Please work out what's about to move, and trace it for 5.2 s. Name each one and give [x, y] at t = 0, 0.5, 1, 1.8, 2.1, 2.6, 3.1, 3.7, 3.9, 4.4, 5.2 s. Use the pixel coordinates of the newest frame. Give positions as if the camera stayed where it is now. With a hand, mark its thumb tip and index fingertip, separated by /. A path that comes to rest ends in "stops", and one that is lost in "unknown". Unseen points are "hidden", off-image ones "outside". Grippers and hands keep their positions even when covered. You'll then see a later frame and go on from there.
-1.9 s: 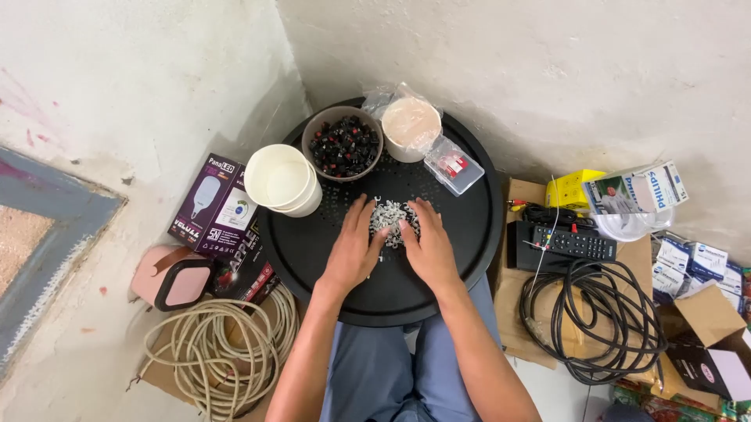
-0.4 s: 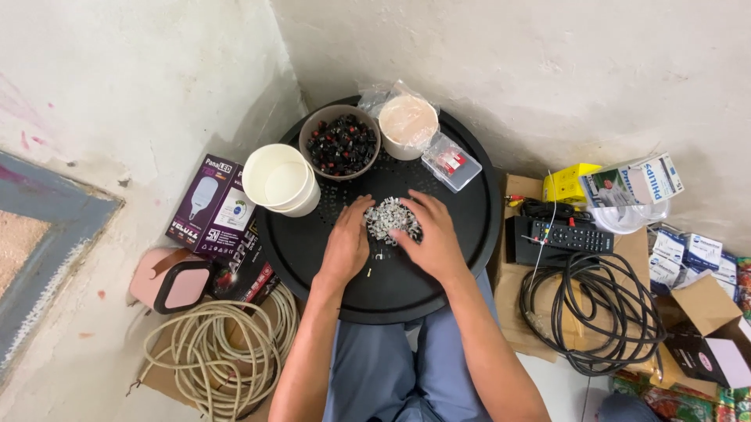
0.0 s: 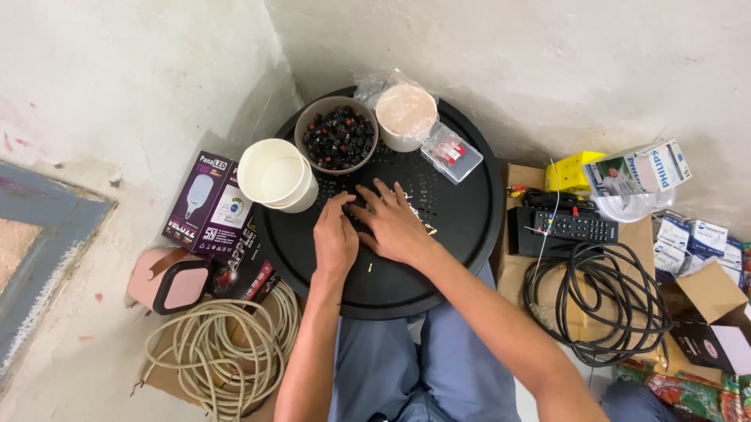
pile of small white cable clips: [405, 213] [415, 223] [429, 221] [439, 204] [445, 201] [443, 199] [452, 211] [447, 200] [445, 199] [452, 204] [463, 211]
small white cable clip: hidden hidden hidden hidden hidden hidden hidden hidden hidden [382, 253] [380, 232]
left hand: [338, 214]/[352, 193] [348, 217]/[361, 205] [378, 228]/[388, 223] [362, 219]/[378, 217] [362, 219]/[377, 218] [362, 221]/[377, 219] [359, 219]/[373, 214] [362, 220]/[375, 219] [383, 239]/[394, 234] [375, 257]/[390, 252] [377, 234]/[381, 229]
right hand: [360, 235]/[354, 208] [402, 223]/[400, 211] [430, 218]/[429, 204] [428, 231]/[428, 226] [417, 228]/[414, 211] [432, 224]/[434, 220] [377, 230]/[371, 200] [426, 220]/[431, 204] [433, 217]/[441, 204] [430, 196]/[423, 181] [399, 224]/[393, 220]

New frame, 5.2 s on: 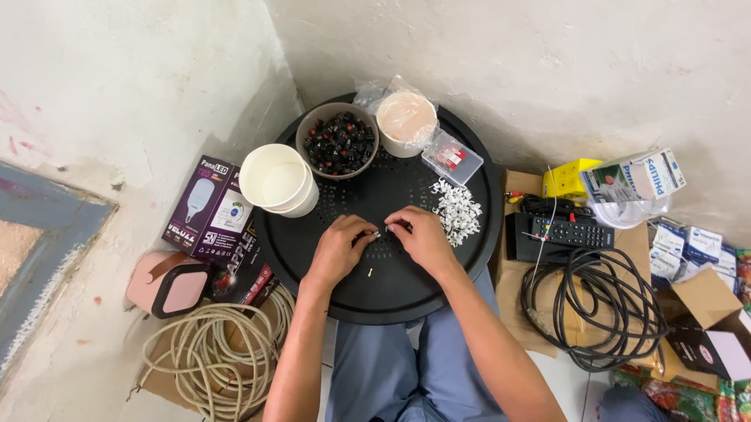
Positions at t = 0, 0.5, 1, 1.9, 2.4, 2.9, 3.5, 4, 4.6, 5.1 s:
right hand: [394, 226]/[387, 222] [393, 226]/[389, 222] [387, 236]/[384, 230] [385, 235]/[382, 230] [387, 235]/[381, 228] [386, 234]/[381, 229] [384, 236]/[380, 229] [384, 237]/[381, 231] [432, 204]/[423, 202] [432, 221]/[427, 212]

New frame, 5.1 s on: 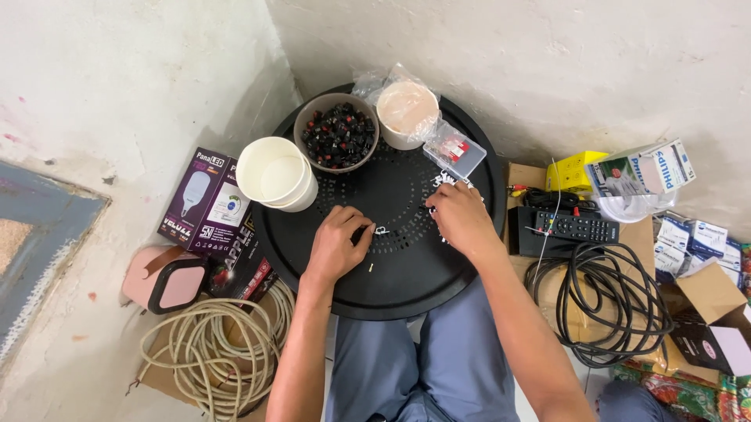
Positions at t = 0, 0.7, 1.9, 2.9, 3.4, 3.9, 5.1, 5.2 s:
left hand: [370, 225]/[370, 226] [372, 226]/[373, 210] [364, 217]/[372, 212] [369, 221]/[373, 218] stops
right hand: [436, 215]/[431, 206] [384, 220]/[382, 216] [391, 213]/[385, 210] [388, 222]/[382, 217] stops

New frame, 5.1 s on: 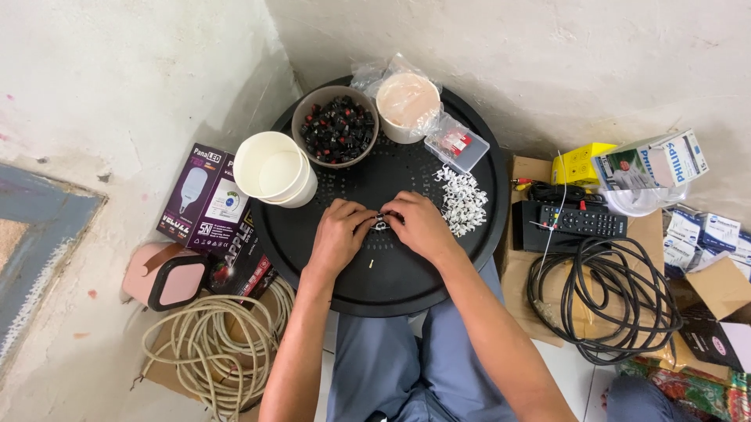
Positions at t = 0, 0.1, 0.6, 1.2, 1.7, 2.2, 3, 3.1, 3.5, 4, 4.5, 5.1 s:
left hand: [372, 219]/[375, 215] [372, 219]/[375, 215] [371, 218]/[375, 213] [372, 212]/[375, 211] [371, 213]/[373, 210] [372, 216]/[374, 209] [358, 209]/[362, 204] [358, 209]/[362, 204] [359, 209]/[364, 202] [359, 210]/[366, 205] [361, 211]/[370, 207] [359, 215]/[372, 209]
right hand: [389, 218]/[383, 213] [389, 219]/[383, 212] [388, 216]/[382, 211] [436, 181]/[432, 173] [437, 180]/[434, 174] [399, 201]/[400, 197] [390, 201]/[382, 195] [388, 202]/[382, 198] [391, 202]/[386, 197] [391, 202]/[387, 200] [387, 206]/[383, 204] [387, 207]/[382, 205]

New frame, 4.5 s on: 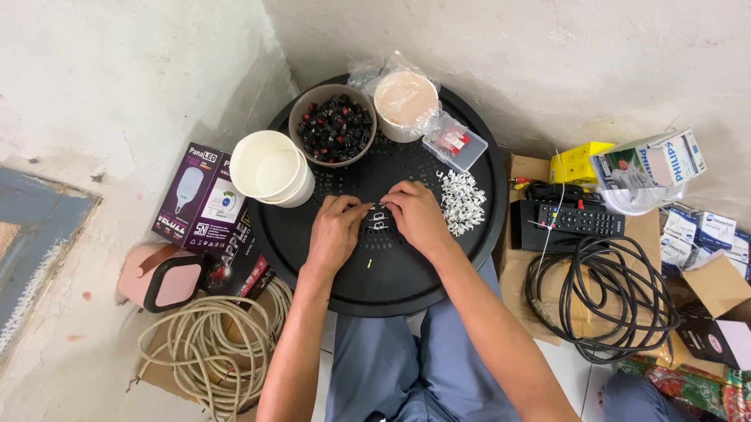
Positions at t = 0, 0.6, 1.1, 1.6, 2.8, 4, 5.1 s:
small white cable clip: hidden hidden hidden hidden hidden [385, 192] [371, 200]
left hand: [362, 210]/[370, 206] [360, 214]/[373, 208] [359, 213]/[374, 207] [362, 212]/[373, 208] [369, 214]/[377, 208] [384, 201]/[385, 190] [363, 202]/[372, 194]
right hand: [388, 205]/[383, 203] [388, 205]/[382, 204] [387, 207]/[382, 204] [387, 206]/[383, 204] [448, 209]/[443, 194] [394, 189]/[390, 189] [397, 199]/[392, 196]

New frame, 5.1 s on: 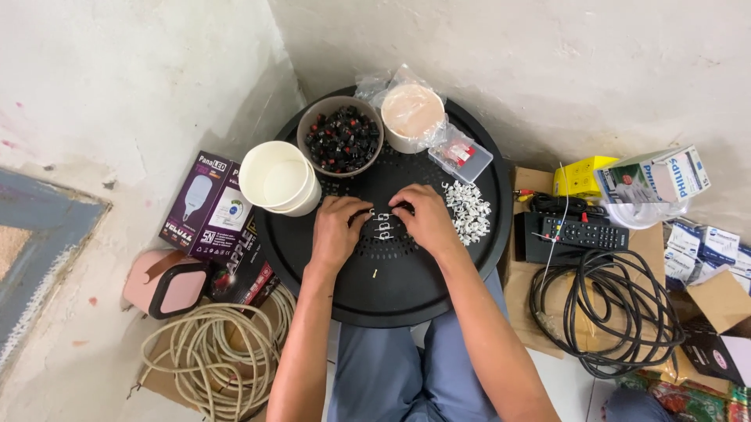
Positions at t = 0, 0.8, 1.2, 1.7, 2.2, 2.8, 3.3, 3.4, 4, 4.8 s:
small white cable clip: hidden hidden hidden hidden hidden [430, 215] [422, 216] [420, 214] [376, 200] [368, 201]
right hand: [397, 209]/[393, 207] [391, 209]/[386, 207] [386, 210]/[379, 205] [441, 219]/[439, 211] [446, 208]/[441, 206] [435, 215]/[434, 210] [427, 219]/[426, 207] [425, 218]/[422, 211] [383, 207]/[382, 201] [391, 191]/[382, 185]

